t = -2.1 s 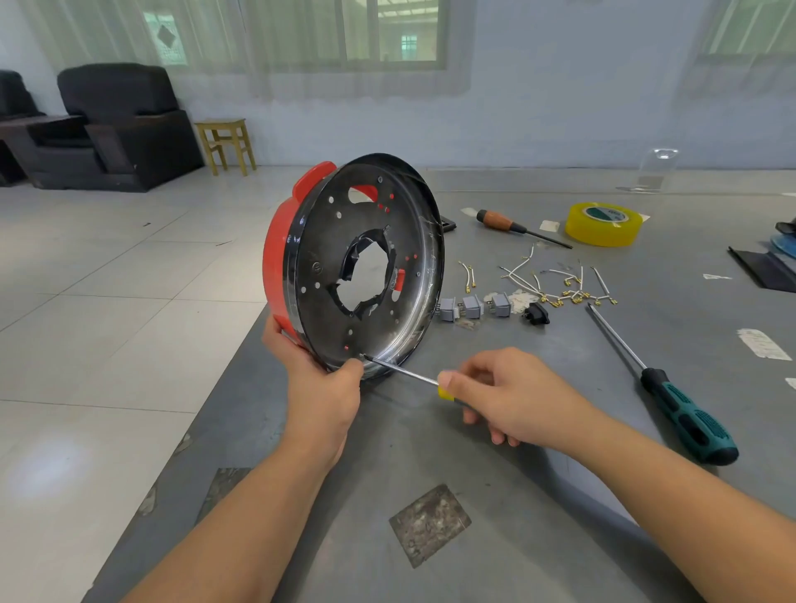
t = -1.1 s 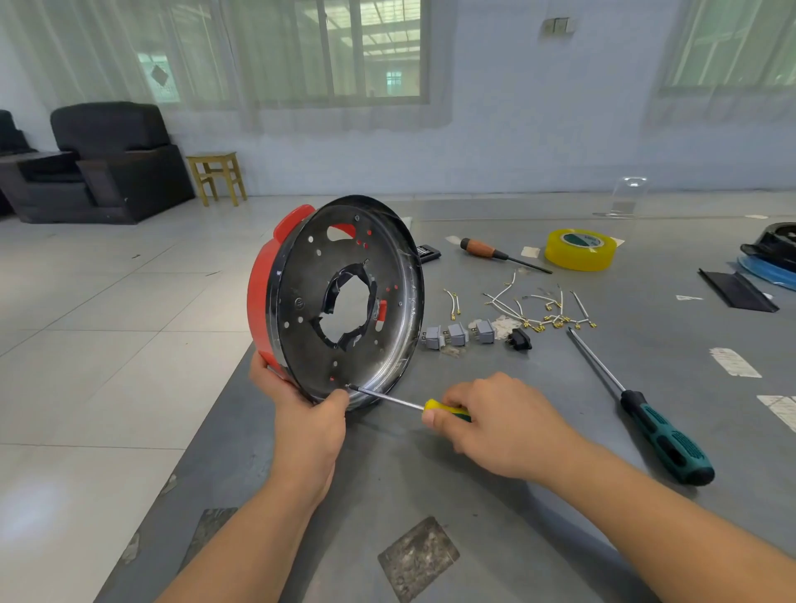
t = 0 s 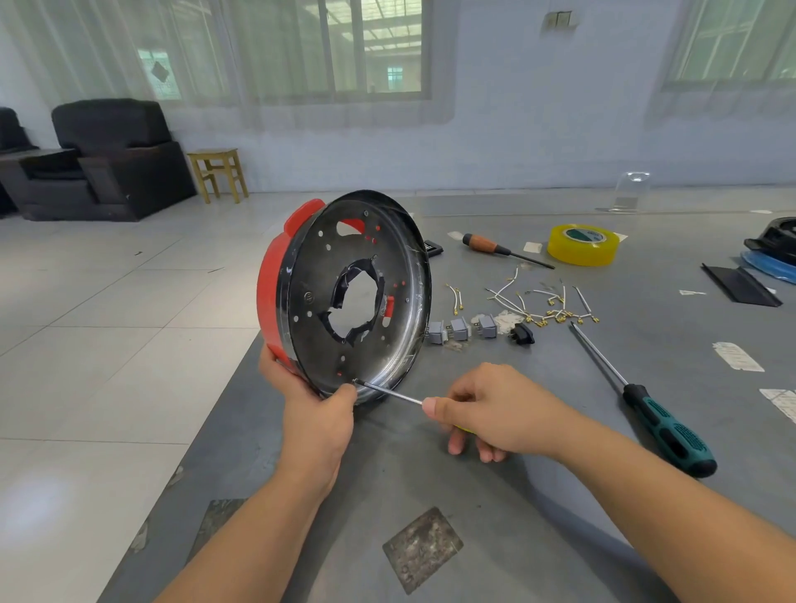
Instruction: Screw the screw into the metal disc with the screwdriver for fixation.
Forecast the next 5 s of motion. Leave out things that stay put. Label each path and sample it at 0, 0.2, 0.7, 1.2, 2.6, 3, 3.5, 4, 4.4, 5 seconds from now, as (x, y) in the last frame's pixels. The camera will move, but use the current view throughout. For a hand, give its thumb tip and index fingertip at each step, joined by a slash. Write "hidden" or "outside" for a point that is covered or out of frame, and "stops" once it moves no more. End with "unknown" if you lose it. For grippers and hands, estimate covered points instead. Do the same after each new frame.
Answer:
red base with metal disc: (345, 297) (345, 297) (354, 296) (345, 295) (343, 295) (347, 295) (355, 294) (356, 295) (354, 295) (361, 296)
right hand: (425, 400)/(452, 428) (421, 427)/(449, 401) (422, 411)/(443, 429) (432, 393)/(452, 418) (418, 421)/(436, 434) (433, 416)/(462, 413) (436, 405)/(464, 396) (430, 414)/(448, 404) (436, 401)/(463, 399) (447, 408)/(463, 411)

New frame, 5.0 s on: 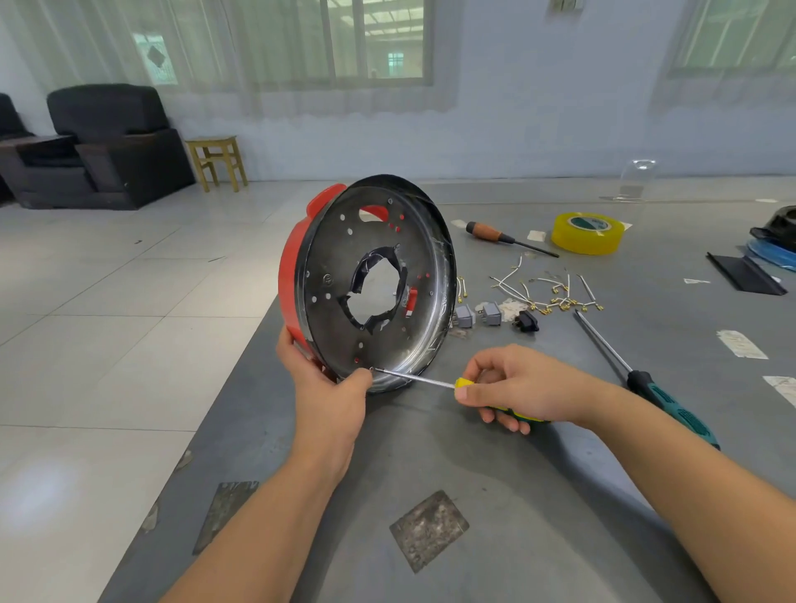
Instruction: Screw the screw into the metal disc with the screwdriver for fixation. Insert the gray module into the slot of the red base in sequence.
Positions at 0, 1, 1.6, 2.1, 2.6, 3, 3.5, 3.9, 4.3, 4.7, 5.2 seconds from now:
red base with metal disc: (367, 282) (373, 280) (408, 288) (454, 383) (434, 409) (435, 406) (428, 399) (420, 404) (422, 390) (405, 399) (370, 382)
yellow and green screwdriver: (468, 389) (572, 358) hidden hidden hidden (572, 361) stops
left hand: (367, 378)/(314, 309) (375, 362)/(314, 306) (397, 379)/(342, 305) (407, 413)/(408, 364) (347, 394)/(372, 337) (402, 369)/(403, 368) (528, 464)/(509, 415) (450, 465)/(460, 439) (404, 406)/(426, 384) (366, 382)/(370, 352) (466, 414)/(424, 417)
right hand: (453, 394)/(468, 396) (580, 358)/(576, 354) (571, 267)/(514, 288) (531, 297)/(486, 321) (498, 346)/(502, 360) (512, 357)/(479, 310) (501, 342)/(497, 331) (489, 361)/(463, 318) (491, 365)/(485, 327) (477, 336)/(480, 358) (445, 354)/(455, 381)

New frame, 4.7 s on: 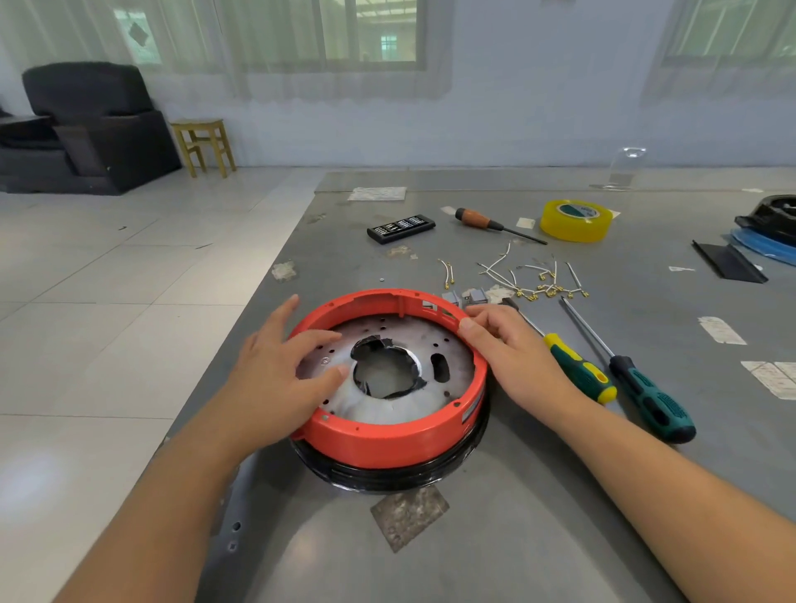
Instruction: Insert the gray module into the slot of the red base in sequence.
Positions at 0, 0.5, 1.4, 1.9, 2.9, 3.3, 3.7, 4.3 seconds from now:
red base with metal disc: (388, 383) (351, 366) (304, 356) (302, 353) (314, 352) stops
gray switch module: hidden hidden (396, 301) (404, 309) (420, 343) (415, 352) (406, 358) (404, 354)
left hand: (348, 367)/(352, 337) (446, 396)/(406, 400) (361, 380)/(353, 384) (364, 370)/(358, 370) (378, 367)/(367, 374) (380, 368)/(369, 374) (383, 365)/(373, 367) (382, 373)/(369, 375)
right hand: (461, 321)/(464, 343) (427, 338)/(438, 365) (417, 302)/(415, 285) (399, 315)/(398, 303) (430, 328)/(423, 322) (418, 359)/(415, 337) (406, 370)/(408, 343) (399, 367)/(413, 341)

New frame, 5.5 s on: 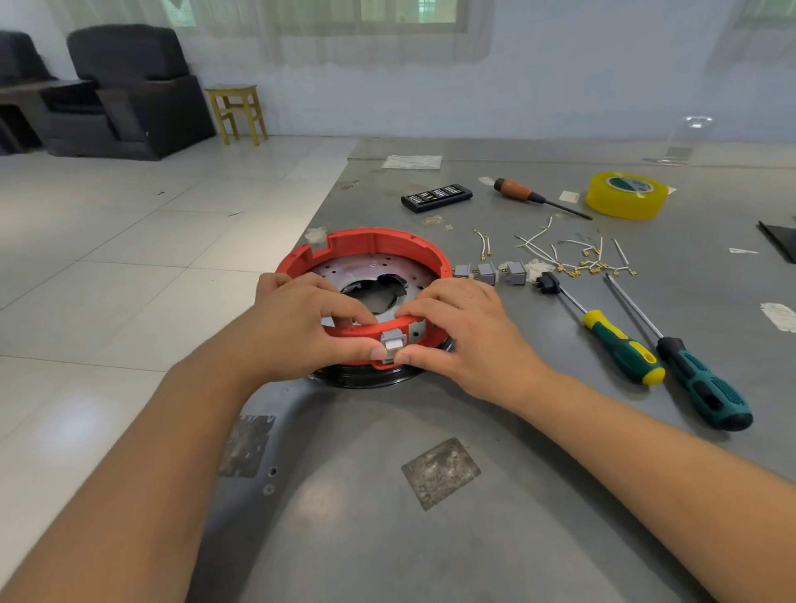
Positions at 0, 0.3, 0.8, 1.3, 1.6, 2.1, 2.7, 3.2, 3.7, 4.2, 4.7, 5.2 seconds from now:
gray switch module: (393, 343) (359, 340) (349, 343) (351, 343) (353, 342) (354, 340) (353, 340) (353, 337) (354, 338) (357, 325) stops
gray switch module: (463, 272) (463, 272) (463, 272) (463, 272) (463, 272) (463, 272) (463, 272) (463, 272) (463, 272) (463, 272) (460, 287) (468, 309)
left hand: (395, 351)/(376, 336) (365, 341)/(375, 317) (355, 329)/(366, 318) (355, 329)/(364, 320) (369, 347)/(366, 320) (373, 346)/(363, 324) (370, 340)/(360, 328) (371, 337)/(361, 327) (364, 323)/(360, 331) (376, 324)/(370, 303) (374, 323)/(371, 308) (365, 323)/(363, 300)
right hand: (398, 350)/(403, 314) (381, 346)/(390, 313) (389, 342)/(388, 310) (394, 334)/(389, 313) (396, 333)/(390, 312) (387, 343)/(390, 314) (387, 339)/(390, 315) (384, 337)/(391, 313) (386, 326)/(392, 316) (464, 284)/(462, 251) (467, 301)/(464, 288) (460, 315)/(464, 303)

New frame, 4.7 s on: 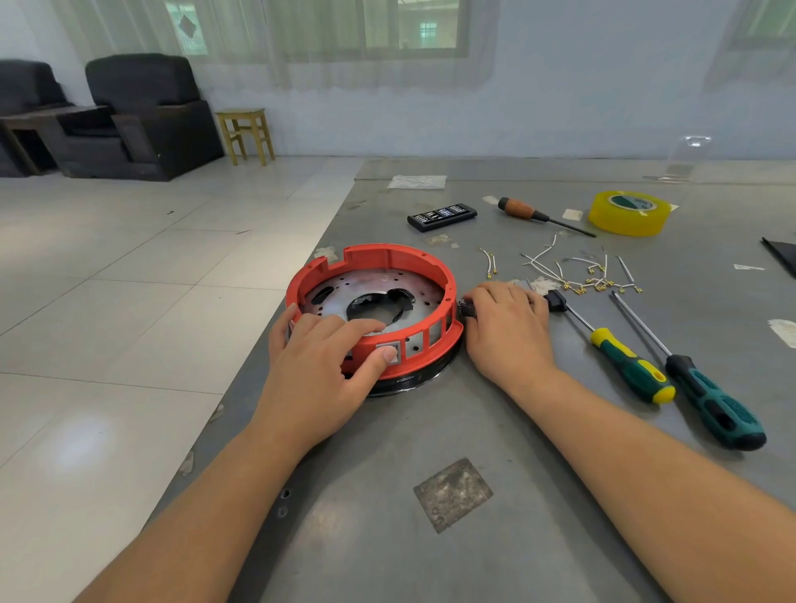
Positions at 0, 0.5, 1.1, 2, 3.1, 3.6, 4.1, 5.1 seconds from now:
gray switch module: (468, 306) (476, 327) (426, 345) (413, 345) (399, 343) stops
left hand: (386, 343)/(381, 328) (377, 343)/(374, 320) (360, 336)/(368, 317) (404, 360)/(384, 340) (389, 353)/(378, 317) (391, 354)/(377, 324) (394, 363)/(376, 327) (389, 350)/(380, 328)
right hand: (475, 319)/(472, 306) (469, 334)/(472, 322) (414, 355)/(423, 328) (414, 350)/(417, 333) (408, 349)/(406, 332) (409, 347)/(408, 333) (404, 346)/(409, 308) (406, 341)/(403, 312)

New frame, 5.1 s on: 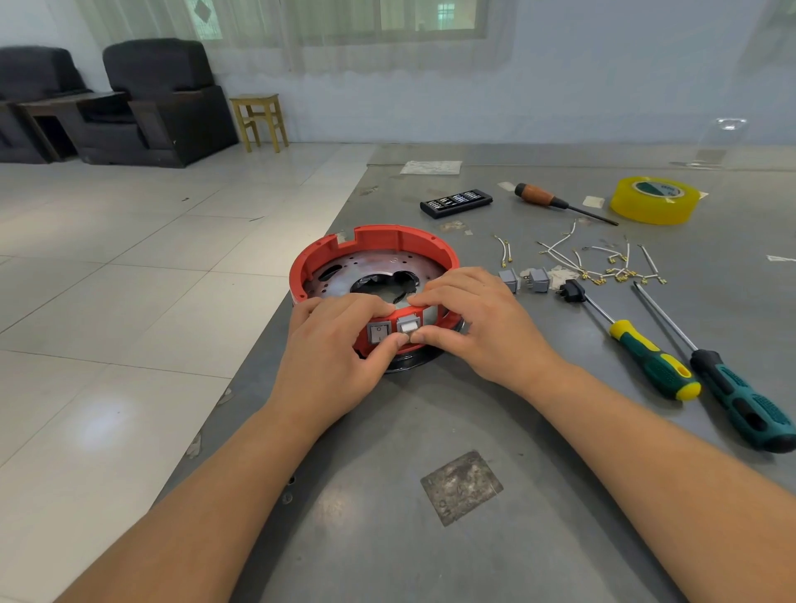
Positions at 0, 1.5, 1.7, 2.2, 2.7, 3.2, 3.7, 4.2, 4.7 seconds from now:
gray switch module: (507, 280) (507, 280) (507, 280) (503, 285) (499, 288) (495, 301) (444, 317) (435, 328) (427, 340)
left hand: (399, 338)/(389, 316) (387, 336)/(385, 320) (384, 334)/(380, 317) (389, 334)/(390, 320) (389, 337)/(390, 320) (396, 328)/(392, 307) (437, 335)/(417, 297) (430, 337)/(421, 328) (425, 353)/(406, 330)
right hand: (416, 329)/(414, 299) (436, 323)/(424, 297) (430, 324)/(422, 311) (442, 300)/(443, 267) (492, 304)/(501, 272) (472, 296)/(478, 296) (420, 285)/(441, 310) (441, 330)/(432, 307) (435, 343)/(429, 316)

